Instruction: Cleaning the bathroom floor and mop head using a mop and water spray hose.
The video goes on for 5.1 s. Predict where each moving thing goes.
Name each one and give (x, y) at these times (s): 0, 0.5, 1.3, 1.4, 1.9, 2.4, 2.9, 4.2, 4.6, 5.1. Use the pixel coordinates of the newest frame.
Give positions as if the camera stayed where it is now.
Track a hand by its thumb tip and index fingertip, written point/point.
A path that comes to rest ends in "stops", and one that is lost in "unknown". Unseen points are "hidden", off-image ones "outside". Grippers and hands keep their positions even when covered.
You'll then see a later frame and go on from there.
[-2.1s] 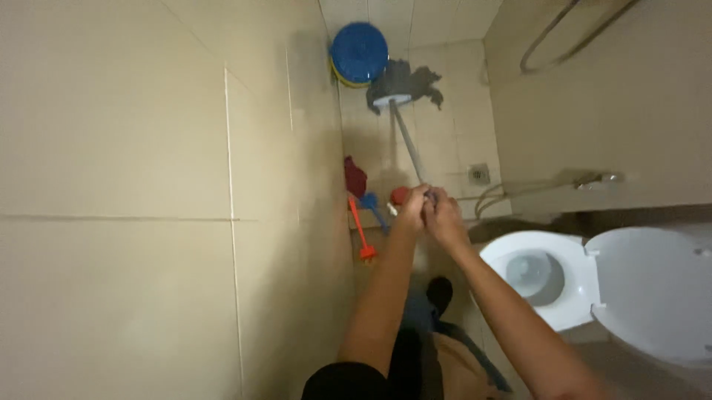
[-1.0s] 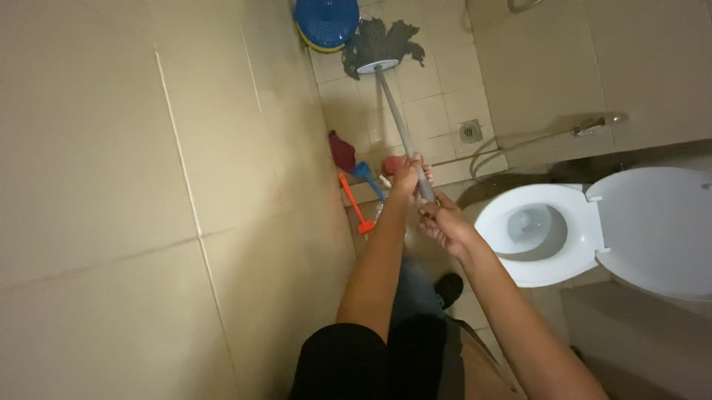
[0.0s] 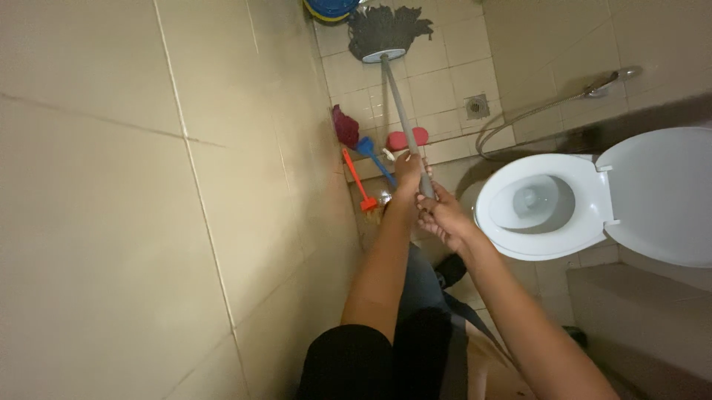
grey string mop with long handle: (386, 64) (385, 71) (388, 80) (389, 82) (386, 89) (388, 96) (389, 100) (406, 125) (396, 139) (404, 142)
left hand: (417, 152)/(420, 153) (415, 157)/(421, 161) (415, 160)/(423, 166) (416, 162)/(422, 167) (412, 165)/(418, 167) (411, 168)/(417, 169) (412, 172)/(419, 176) (429, 183)/(438, 186) (427, 181)/(433, 181) (426, 188)/(432, 193)
right hand: (419, 198)/(418, 190) (418, 205)/(426, 187) (421, 211)/(433, 185) (421, 212)/(432, 186) (420, 217)/(429, 190) (423, 226)/(427, 196) (422, 229)/(427, 197) (464, 249)/(462, 211) (471, 251)/(461, 213) (470, 215)/(463, 207)

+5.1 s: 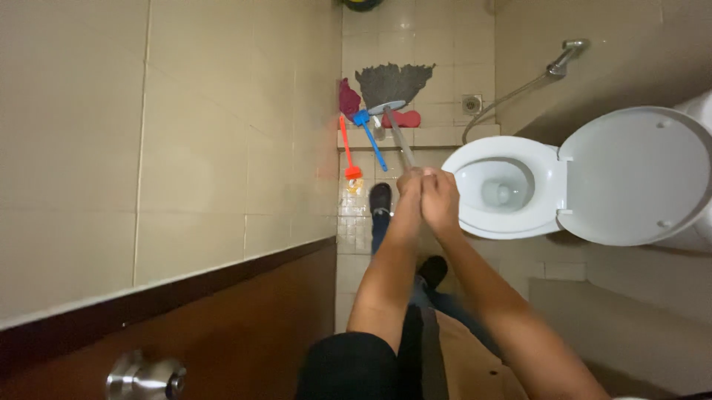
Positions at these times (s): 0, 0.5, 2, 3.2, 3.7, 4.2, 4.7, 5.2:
grey string mop with long handle: (388, 111) (379, 98) (367, 73) (360, 58) (359, 52) (357, 45) (353, 39) (351, 29)
left hand: (408, 168)/(413, 173) (412, 163)/(415, 164) (411, 135)/(416, 136) (398, 124)/(404, 124) (397, 117)/(408, 123) (397, 113)/(401, 121) (403, 114)/(399, 121) (384, 95)/(390, 101)
right hand: (430, 176)/(427, 170) (413, 163)/(412, 170) (392, 121)/(396, 127) (383, 109)/(388, 108) (378, 103)/(384, 107) (375, 97)/(383, 106) (367, 87)/(375, 94) (364, 85)/(376, 99)

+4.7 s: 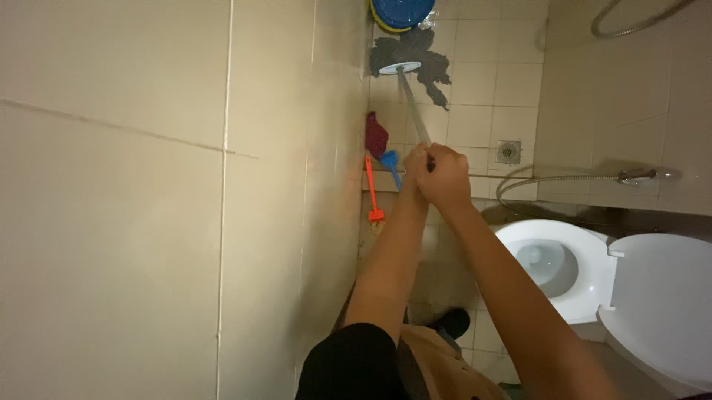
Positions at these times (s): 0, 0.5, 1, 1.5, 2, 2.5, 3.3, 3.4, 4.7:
grey string mop with long handle: (402, 77) (403, 70) (403, 73) (404, 78) (403, 85) (402, 96) (403, 106) (404, 108) (409, 123)
left hand: (439, 154)/(434, 160) (425, 137)/(431, 146) (432, 138)/(435, 151) (442, 151)/(442, 160) (427, 145)/(433, 153) (426, 146)/(433, 151) (428, 147)/(435, 152) (430, 149)/(435, 153) (448, 158)/(451, 163)
right hand: (419, 151)/(425, 156) (415, 147)/(425, 160) (419, 156)/(428, 161) (419, 167)/(428, 167) (421, 156)/(424, 159) (425, 165)/(430, 165) (423, 176)/(431, 178) (424, 176)/(432, 179) (439, 194)/(446, 198)

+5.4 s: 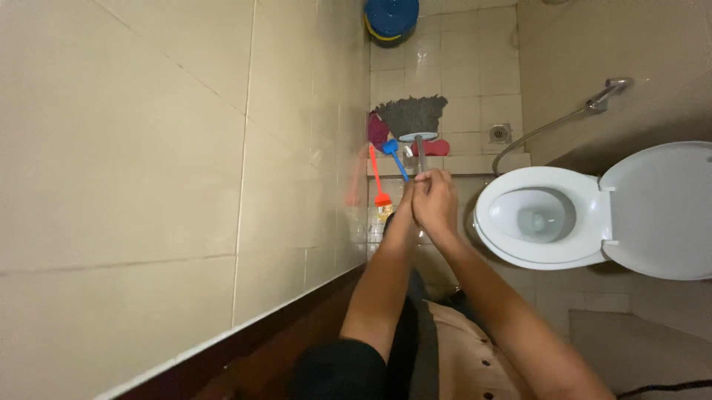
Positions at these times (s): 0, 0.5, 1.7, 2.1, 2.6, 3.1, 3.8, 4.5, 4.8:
grey string mop with long handle: (419, 139) (416, 130) (416, 113) (417, 107) (412, 102) (413, 96) (411, 89) (416, 78) (415, 72)
left hand: (414, 176)/(432, 175) (424, 183)/(425, 190) (428, 164)/(431, 169) (429, 161)/(430, 169) (423, 150)/(429, 156) (420, 151)/(423, 160) (427, 149)/(428, 155) (428, 139)/(429, 145) (427, 136)/(429, 143)
right hand: (422, 181)/(421, 179) (412, 183)/(411, 180) (409, 157)/(412, 158) (411, 149)/(414, 152) (409, 144)/(413, 146) (408, 144)/(415, 149) (409, 135)/(415, 136) (410, 127)/(416, 130) (410, 126)/(413, 126)

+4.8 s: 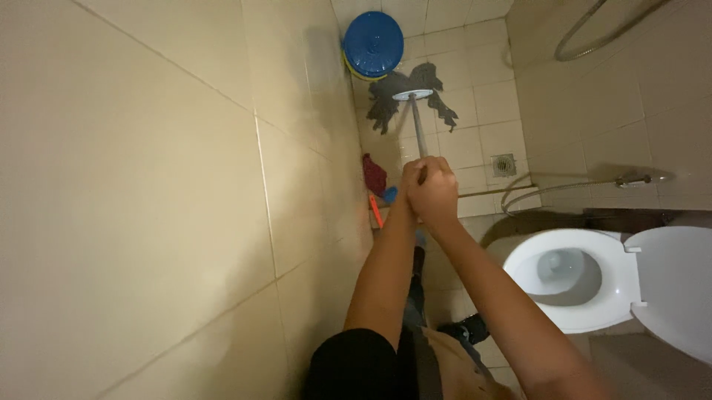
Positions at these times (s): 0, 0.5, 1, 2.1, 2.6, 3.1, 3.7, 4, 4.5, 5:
grey string mop with long handle: (414, 103) (416, 98) (413, 95) (408, 98) (415, 91) (417, 105) (418, 116) (418, 121) (422, 130) (428, 143)
left hand: (429, 163)/(432, 171) (429, 160)/(434, 169) (432, 154)/(439, 165) (430, 156)/(432, 165) (447, 163)/(447, 166) (454, 177)/(454, 177) (453, 188)/(454, 191) (454, 196)/(451, 194) (453, 206)/(452, 211) (457, 217)/(460, 222)
right hand: (416, 168)/(419, 167) (416, 163)/(423, 164) (418, 159)/(424, 159) (418, 163)/(425, 162) (446, 183)/(445, 172) (452, 202)/(451, 189) (447, 216)/(446, 203) (447, 218)/(447, 206) (445, 221)/(444, 219) (451, 236)/(449, 229)

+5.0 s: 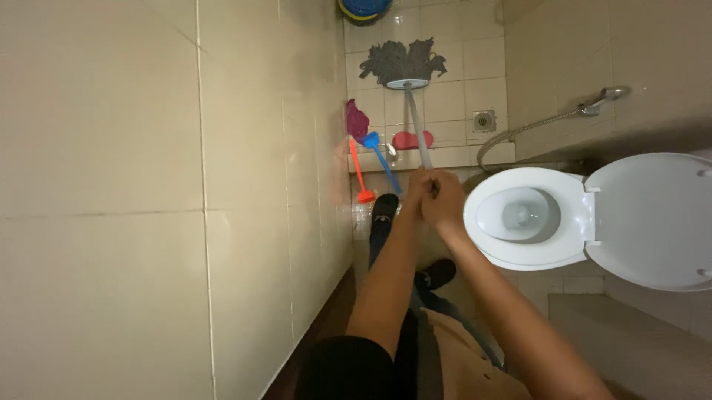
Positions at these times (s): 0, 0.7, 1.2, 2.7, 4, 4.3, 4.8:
grey string mop with long handle: (409, 92) (410, 107) (416, 117) (415, 94) (422, 80) (425, 72) (427, 67)
left hand: (436, 174)/(439, 179) (432, 176)/(438, 180) (434, 180)/(441, 181) (418, 158)/(426, 168) (426, 155)/(431, 157) (424, 147)/(428, 150) (426, 152)/(423, 158)
right hand: (426, 185)/(424, 178) (428, 199)/(426, 190) (431, 196)/(427, 185) (405, 166)/(407, 164) (415, 151)/(417, 147) (416, 150)/(417, 144) (413, 151)/(408, 137)

